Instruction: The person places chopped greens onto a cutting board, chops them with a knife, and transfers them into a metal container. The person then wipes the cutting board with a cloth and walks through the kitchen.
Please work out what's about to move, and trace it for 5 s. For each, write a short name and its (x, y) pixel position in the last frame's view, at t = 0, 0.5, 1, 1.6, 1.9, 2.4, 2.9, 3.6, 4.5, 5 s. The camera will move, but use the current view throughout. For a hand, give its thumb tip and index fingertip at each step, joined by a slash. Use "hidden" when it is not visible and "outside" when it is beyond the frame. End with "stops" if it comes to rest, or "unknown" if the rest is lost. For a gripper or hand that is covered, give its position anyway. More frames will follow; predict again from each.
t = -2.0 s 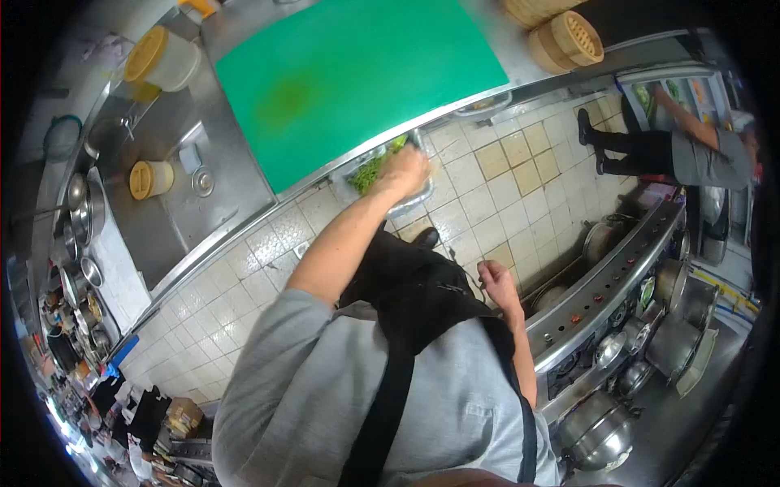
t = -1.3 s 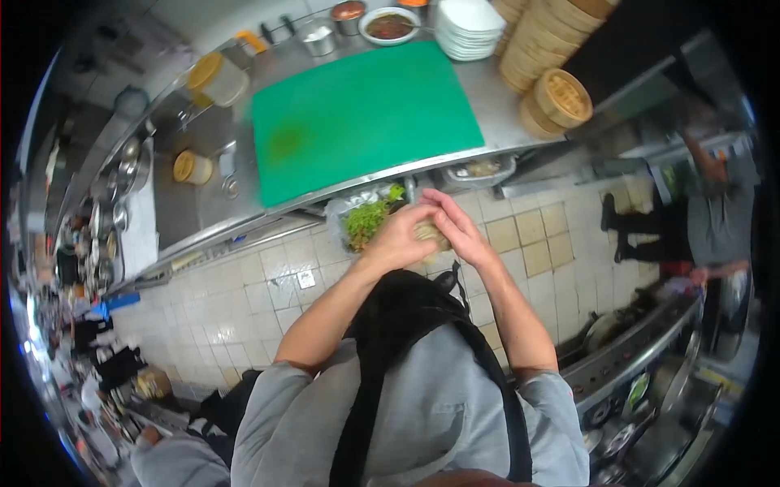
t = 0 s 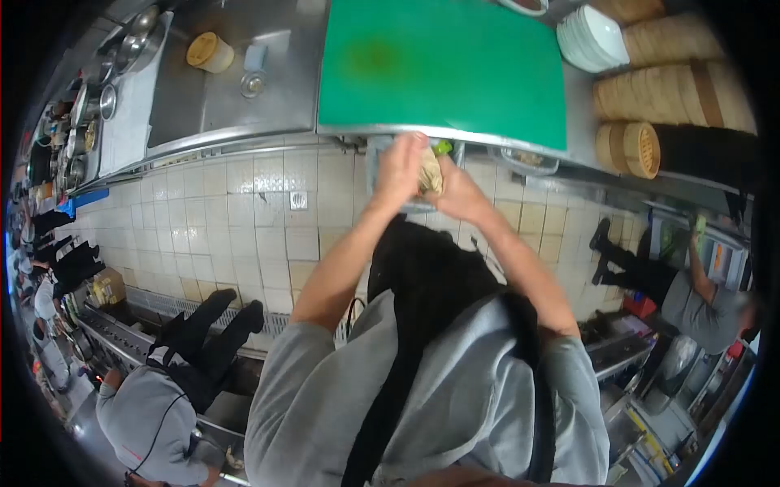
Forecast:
beige cleaning cloth: (429, 173) (450, 175) (549, 170) (581, 107) (574, 103) stops
gray upper refrigerator door: hidden hidden (750, 224) (750, 224) (750, 224) (748, 233) (697, 255) (704, 264) (711, 249) hidden
left hand: (416, 141)/(420, 141) (460, 173)/(453, 158) (577, 182)/(565, 156) (585, 128)/(594, 107) (609, 125)/(611, 102) (593, 222)/(593, 204) (514, 262)/(500, 268) (503, 260)/(499, 250) (496, 359)/(488, 353) (448, 379)/(443, 373)
right hand: (426, 191)/(433, 161) (468, 215)/(476, 163) (628, 266)/(628, 256) (718, 245)/(726, 238) (735, 225)/(738, 224) (736, 233)/(734, 235) (722, 322)/(714, 325) (717, 334)/(708, 337) (658, 248)/(655, 261) (535, 326)/(530, 324)

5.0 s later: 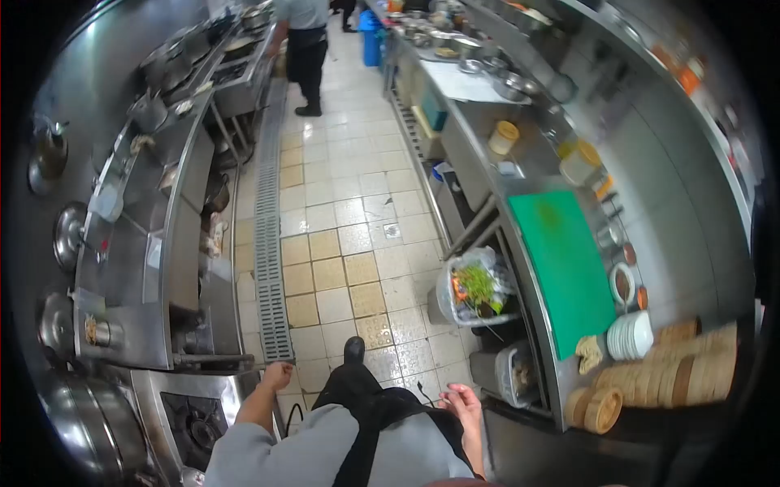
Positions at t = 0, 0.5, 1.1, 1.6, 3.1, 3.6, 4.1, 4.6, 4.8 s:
left hand: (287, 373)/(290, 367) (279, 270)/(283, 267) (315, 217)/(318, 228) (265, 149)/(257, 152) unknown
right hand: (453, 392)/(452, 387) (424, 285)/(420, 286) (409, 132)/(408, 135) (374, 108)/(376, 111) unknown

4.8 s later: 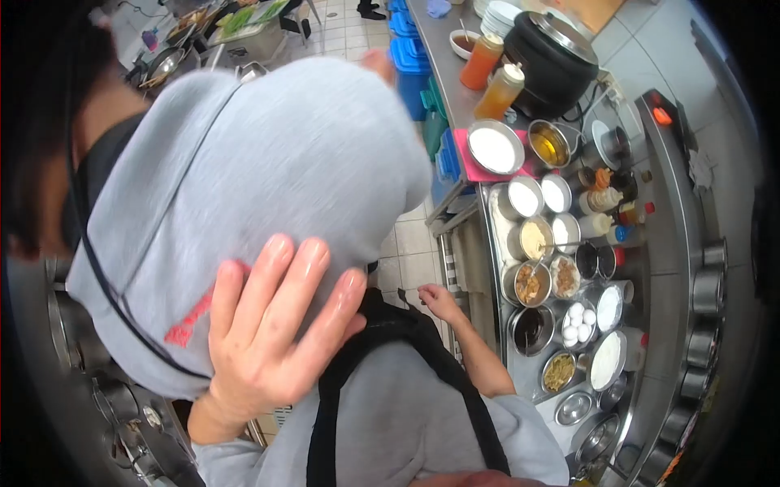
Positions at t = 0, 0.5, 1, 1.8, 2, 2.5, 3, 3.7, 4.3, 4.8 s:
left hand: (350, 320)/(347, 283) (293, 289)/(273, 251) (295, 150)/(280, 139) (257, 118)/(255, 127) (267, 53)/(264, 56) (286, 60)/(282, 68) (285, 17)/(283, 23) outside outside outside
right hand: (420, 293)/(419, 290) (376, 259)/(374, 256) (388, 173)/(386, 177) (364, 57)/(366, 61) (373, 50)/(375, 54) (370, 6)/(371, 11) outside outside outside outside

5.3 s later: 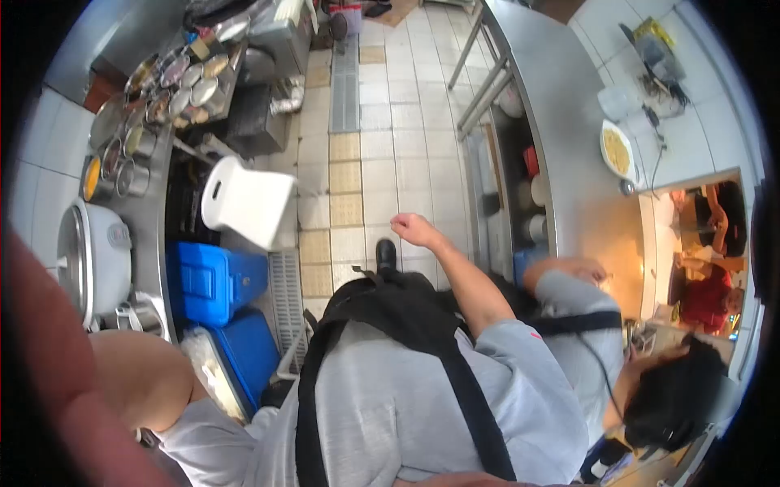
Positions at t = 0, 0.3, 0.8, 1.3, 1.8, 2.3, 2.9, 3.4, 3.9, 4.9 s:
right hand: (392, 227)/(392, 224) (397, 177)/(398, 178) (423, 149)/(419, 153) (463, 98)/(460, 102) (449, 1)/(449, 4) outside outside outside outside unknown

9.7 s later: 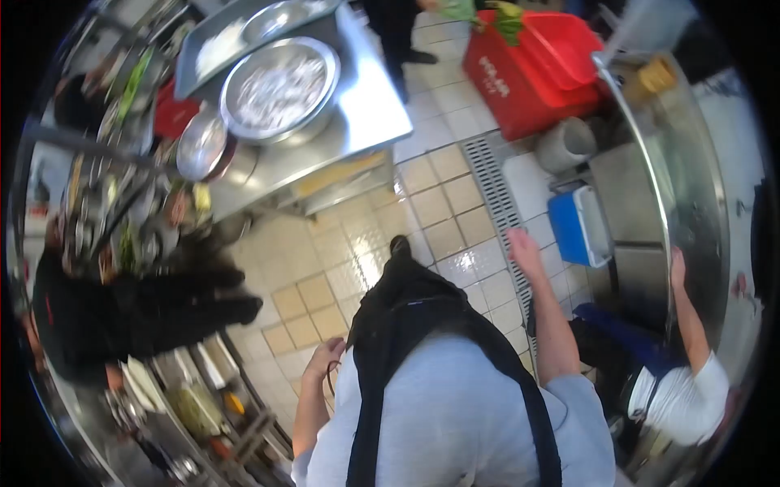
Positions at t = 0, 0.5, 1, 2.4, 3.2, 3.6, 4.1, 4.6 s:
left hand: (344, 346)/(346, 345) (447, 61)/(437, 45) outside outside outside outside/(334, 1) (322, 5)/(318, 13) outside/(329, 1)
right hand: (509, 235)/(506, 238) (508, 243)/(505, 244) (547, 160)/(542, 164) (505, 50)/(503, 57) (466, 24)/(465, 27) outside outside outside

